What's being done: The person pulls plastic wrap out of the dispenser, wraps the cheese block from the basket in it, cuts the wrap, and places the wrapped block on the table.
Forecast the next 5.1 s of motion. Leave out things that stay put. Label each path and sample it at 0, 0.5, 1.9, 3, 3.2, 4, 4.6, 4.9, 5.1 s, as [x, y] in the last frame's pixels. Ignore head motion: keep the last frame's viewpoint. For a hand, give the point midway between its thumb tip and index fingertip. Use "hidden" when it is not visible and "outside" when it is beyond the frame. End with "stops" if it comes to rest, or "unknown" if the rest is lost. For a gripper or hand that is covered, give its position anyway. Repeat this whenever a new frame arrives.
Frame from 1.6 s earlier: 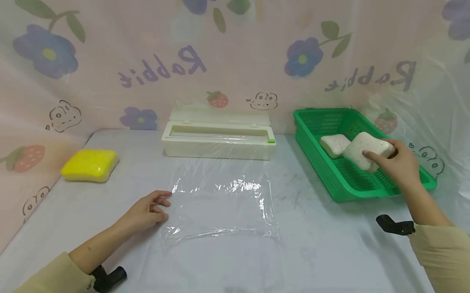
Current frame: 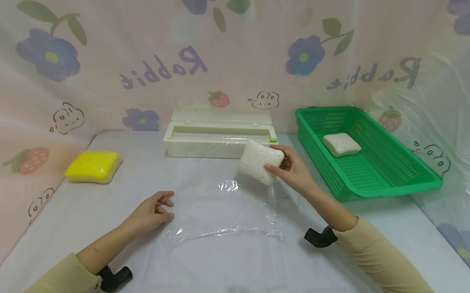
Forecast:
white speckled cheese block: [261, 162] [237, 174] [225, 193] stops
clear plastic wrap sheet: [222, 203] [222, 203] [222, 203] [224, 203] [224, 204] [222, 189] [224, 191] stops
left hand: [174, 207] [174, 206] [175, 205] [174, 245] [166, 245] [170, 204] [175, 197] [176, 196] [175, 200]
right hand: [270, 157] [247, 167] [239, 182] [278, 235] [283, 236] [279, 205] [273, 194] [272, 195] [271, 198]

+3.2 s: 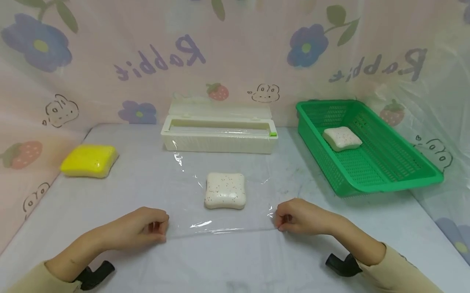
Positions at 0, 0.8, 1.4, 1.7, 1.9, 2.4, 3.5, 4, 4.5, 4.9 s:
white speckled cheese block: [225, 190] [225, 190] [225, 190] [225, 190] [225, 190] [225, 190] [224, 189] [224, 188] [225, 176] [225, 166]
clear plastic wrap sheet: [223, 199] [221, 185] [223, 186] [223, 188] [223, 188] [222, 187] [223, 183] [223, 181] [224, 172] [225, 164]
left hand: [164, 242] [168, 200] [173, 192] [174, 191] [173, 195] [172, 187] [214, 204] [214, 199] [215, 180] [213, 164]
right hand: [283, 232] [279, 201] [273, 190] [271, 191] [271, 194] [272, 183] [238, 205] [238, 200] [241, 175] [240, 158]

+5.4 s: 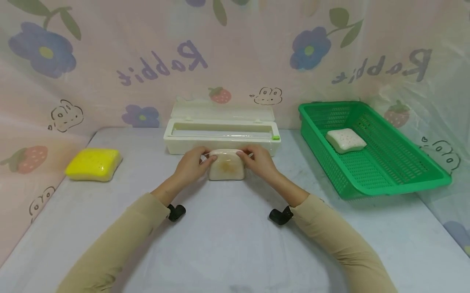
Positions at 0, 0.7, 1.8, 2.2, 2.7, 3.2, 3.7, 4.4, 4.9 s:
left hand: [215, 155] [197, 164] [186, 164] [176, 162] [191, 140] [222, 129] [256, 132] [274, 134] [278, 137]
right hand: [240, 153] [251, 161] [266, 162] [280, 147] [277, 133] [275, 135] stops

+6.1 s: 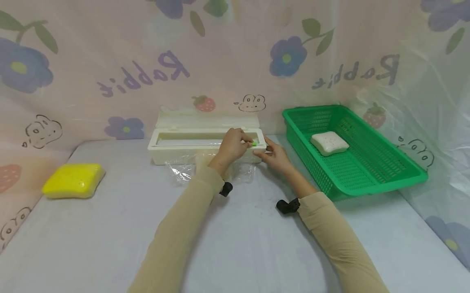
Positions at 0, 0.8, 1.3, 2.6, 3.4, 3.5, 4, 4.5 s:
green cutter slider: [253, 144] [236, 144] [213, 144] [160, 144] [152, 145] stops
left hand: [253, 143] [236, 143] [214, 144] [159, 144] [150, 144] [150, 144] [157, 168] [191, 194]
right hand: [261, 142] [261, 142] [261, 143] [261, 142] [263, 147] [264, 145] [244, 147] [221, 152]

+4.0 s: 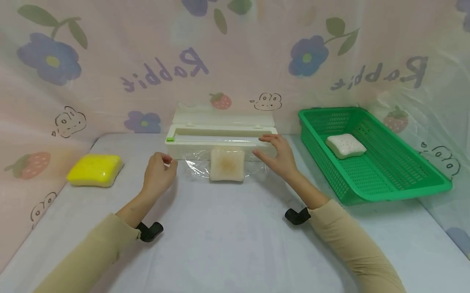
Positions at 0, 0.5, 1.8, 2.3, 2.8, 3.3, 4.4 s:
white speckled cheese block: [227, 165] [227, 165] [227, 168] [223, 171] [225, 176] [226, 187] [227, 188]
clear plastic wrap sheet: [226, 165] [226, 165] [225, 169] [224, 174] [226, 180] [226, 191] [227, 192]
left hand: [174, 162] [205, 189] [217, 181] [209, 167] [216, 176] [218, 185] [222, 171]
right hand: [259, 146] [236, 150] [234, 160] [236, 167] [240, 174] [242, 187] [233, 173]

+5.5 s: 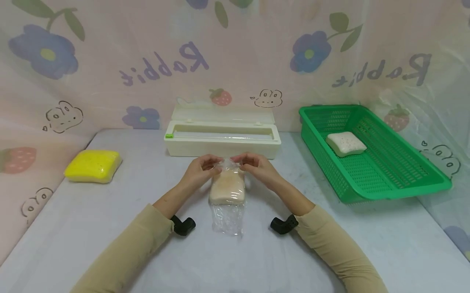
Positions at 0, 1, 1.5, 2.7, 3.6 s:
left hand: [222, 165] [222, 184] [217, 188] [224, 187] [221, 186]
right hand: [239, 164] [242, 183] [238, 192] [237, 189] [242, 185]

